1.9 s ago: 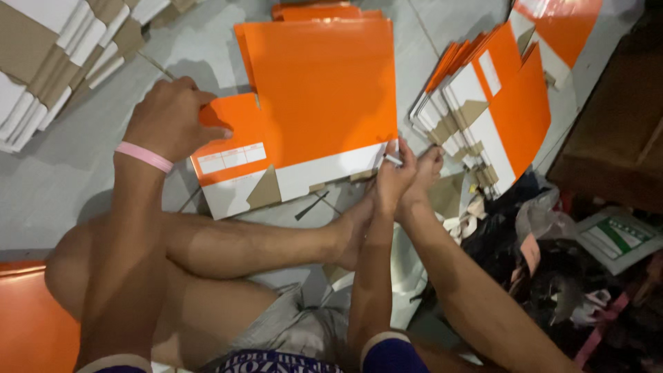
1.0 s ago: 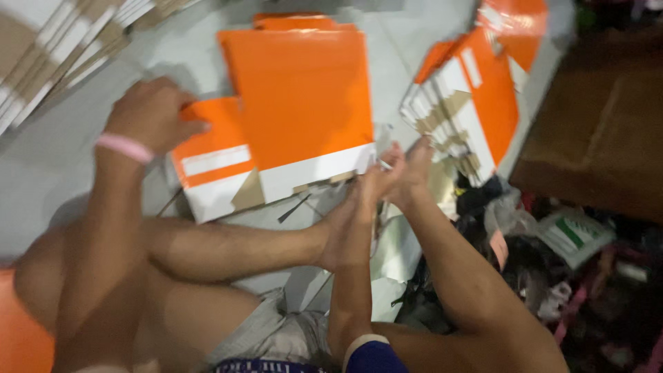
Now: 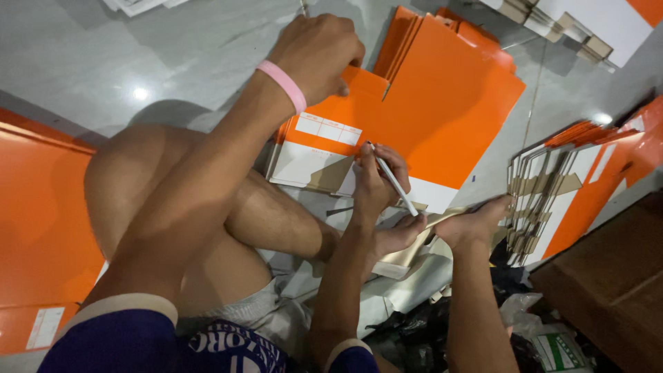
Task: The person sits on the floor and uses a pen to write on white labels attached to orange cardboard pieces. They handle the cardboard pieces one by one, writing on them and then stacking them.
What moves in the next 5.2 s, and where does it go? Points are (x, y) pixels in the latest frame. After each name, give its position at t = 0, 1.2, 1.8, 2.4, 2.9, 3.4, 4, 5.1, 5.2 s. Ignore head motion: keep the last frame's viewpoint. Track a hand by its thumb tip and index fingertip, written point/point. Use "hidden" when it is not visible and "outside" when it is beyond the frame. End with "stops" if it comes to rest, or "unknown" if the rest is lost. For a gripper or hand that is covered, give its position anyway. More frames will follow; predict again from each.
silver pen: (395, 182) (373, 176) (376, 177) (377, 175) (377, 176) (381, 177) (382, 176) (391, 185) (392, 185)
left hand: (340, 91)/(347, 68) (342, 85)/(341, 67) (338, 83)/(336, 72) stops

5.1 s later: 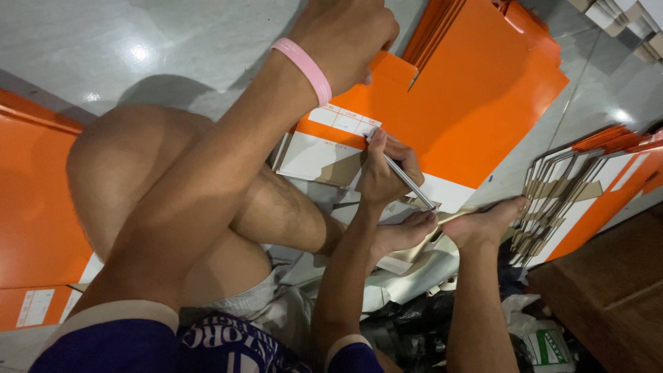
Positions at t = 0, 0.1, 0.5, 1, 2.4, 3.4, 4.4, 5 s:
silver pen: (403, 175) (404, 175) (401, 172) (426, 193) (381, 166) stops
flat orange cardboard box with white label: (441, 114) (442, 112) (441, 109) (446, 111) (516, 131) stops
left hand: (366, 73)/(367, 52) (365, 72)/(367, 52) (366, 72)/(371, 46) (380, 68)/(388, 43) (390, 44)/(379, 51) (383, 51)/(370, 56) stops

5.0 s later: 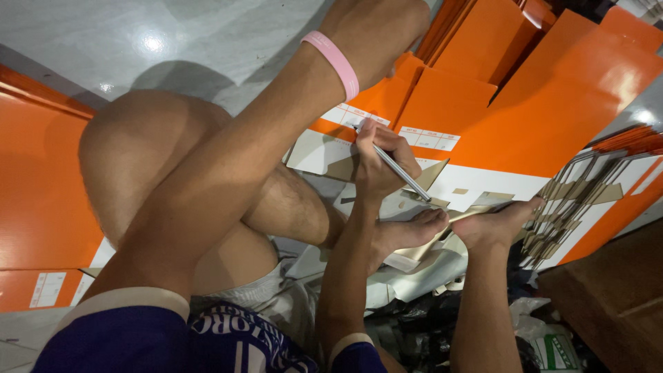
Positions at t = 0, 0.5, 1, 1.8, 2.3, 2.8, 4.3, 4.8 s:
silver pen: (395, 166) (399, 166) (414, 178) (411, 173) (427, 182) (436, 204) (390, 159) (390, 159)
flat orange cardboard box with white label: (463, 60) (465, 60) (465, 60) (469, 56) (474, 58) (460, 96) (488, 110) (488, 110)
flat orange cardboard box with white label: hidden hidden hidden hidden hidden (323, 132) (452, 72) (451, 74)
left hand: (403, 43)/(386, 52) (400, 46)/(388, 47) (397, 55)/(395, 44) (393, 60)/(399, 41) (380, 55)/(404, 31) (425, 80)/(406, 25) (391, 34)/(395, 28) (386, 30)/(402, 23)
right hand: (542, 199)/(503, 169) (543, 199)/(503, 167) (543, 198)/(503, 164) (549, 198)/(510, 164) (553, 199)/(516, 162) (548, 192)/(506, 156) (557, 206)/(516, 155) (553, 203)/(511, 155)

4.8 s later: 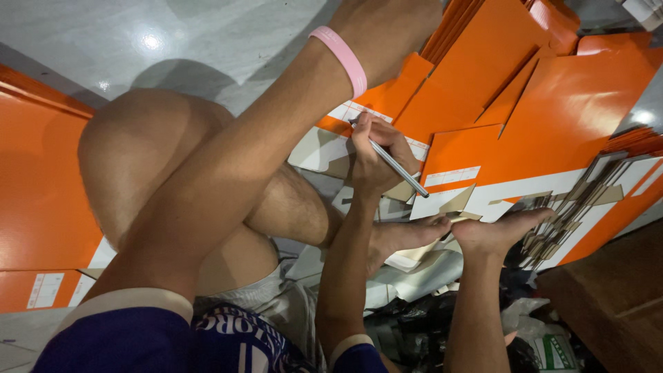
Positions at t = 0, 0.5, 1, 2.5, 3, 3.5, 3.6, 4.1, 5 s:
silver pen: (393, 162) (395, 162) (397, 163) (401, 166) (403, 168) (405, 180) (405, 180) (405, 179) (398, 224)
flat orange cardboard box with white label: (458, 79) (457, 79) (459, 79) (470, 74) (468, 74) (467, 76) (466, 76) (467, 77) (399, 111)
left hand: (393, 33)/(410, 27) (391, 33)/(407, 24) (388, 39)/(402, 30) (395, 39)/(402, 33) (395, 39)/(401, 34) (395, 42)/(398, 40) (395, 44)/(396, 41) (400, 45)/(402, 39) (411, 73)/(434, 52)
right hand: (555, 209)/(514, 160) (556, 205)/(517, 157) (557, 209)/(517, 162) (563, 214)/(522, 165) (561, 214)/(520, 167) (561, 213)/(519, 167) (560, 212)/(517, 165) (562, 213)/(517, 166) (561, 218)/(519, 177)

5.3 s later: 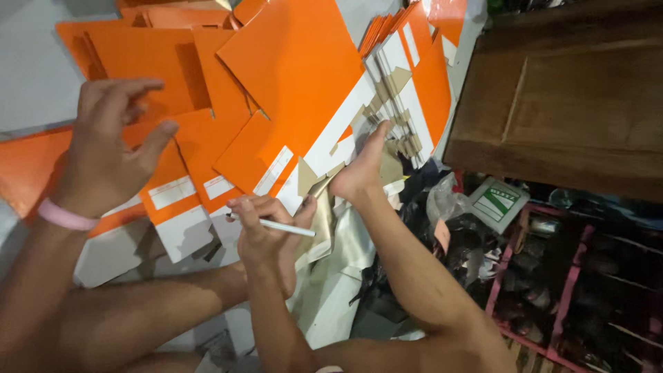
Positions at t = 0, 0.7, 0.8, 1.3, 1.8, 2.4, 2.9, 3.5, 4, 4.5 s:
silver pen: (276, 225) (255, 202) (258, 209) (271, 205) (250, 177) (248, 176) (247, 178) (257, 176) stops
flat orange cardboard box with white label: (116, 223) (145, 157) (144, 158) (144, 166) (152, 137) (149, 141) (153, 141) stops
left hand: (171, 127)/(153, 82) (159, 121)/(156, 102) (162, 119)/(162, 98) (195, 135)/(169, 121) (132, 96)/(118, 78) (117, 91)/(115, 82) (115, 89)/(117, 83) stops
right hand: (389, 119)/(342, 110) (408, 119)/(367, 100) (408, 121)/(367, 101) (401, 119)/(353, 91) (397, 122)/(353, 94) (392, 121)/(350, 95) stops

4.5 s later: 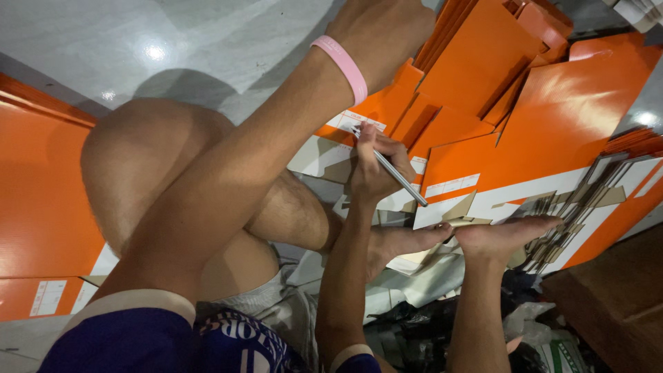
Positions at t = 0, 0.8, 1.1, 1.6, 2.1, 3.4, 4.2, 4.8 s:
silver pen: (394, 171) (390, 169) (391, 170) (403, 177) (405, 175) (494, 188) (454, 191) (479, 206)
flat orange cardboard box with white label: (542, 141) (542, 141) (542, 141) (542, 141) (542, 141) (542, 141) (526, 162) (514, 197)
flat orange cardboard box with white label: (391, 105) (390, 104) (386, 103) (383, 103) (386, 103) (370, 96) (353, 98) (339, 123)
left hand: (385, 38)/(390, 41) (385, 39)/(390, 42) (385, 40)/(390, 41) (374, 53)/(380, 42) (385, 56)/(380, 49) (387, 59)/(381, 20) (345, 53)/(343, 23) (379, 63)/(360, 42)
right hand: (564, 215)/(528, 165) (565, 216)/(527, 162) (563, 215)/(526, 164) (563, 218)/(533, 169) (566, 215)/(534, 164) (504, 187)/(524, 184) (443, 196)/(466, 184) (501, 208)/(518, 194)

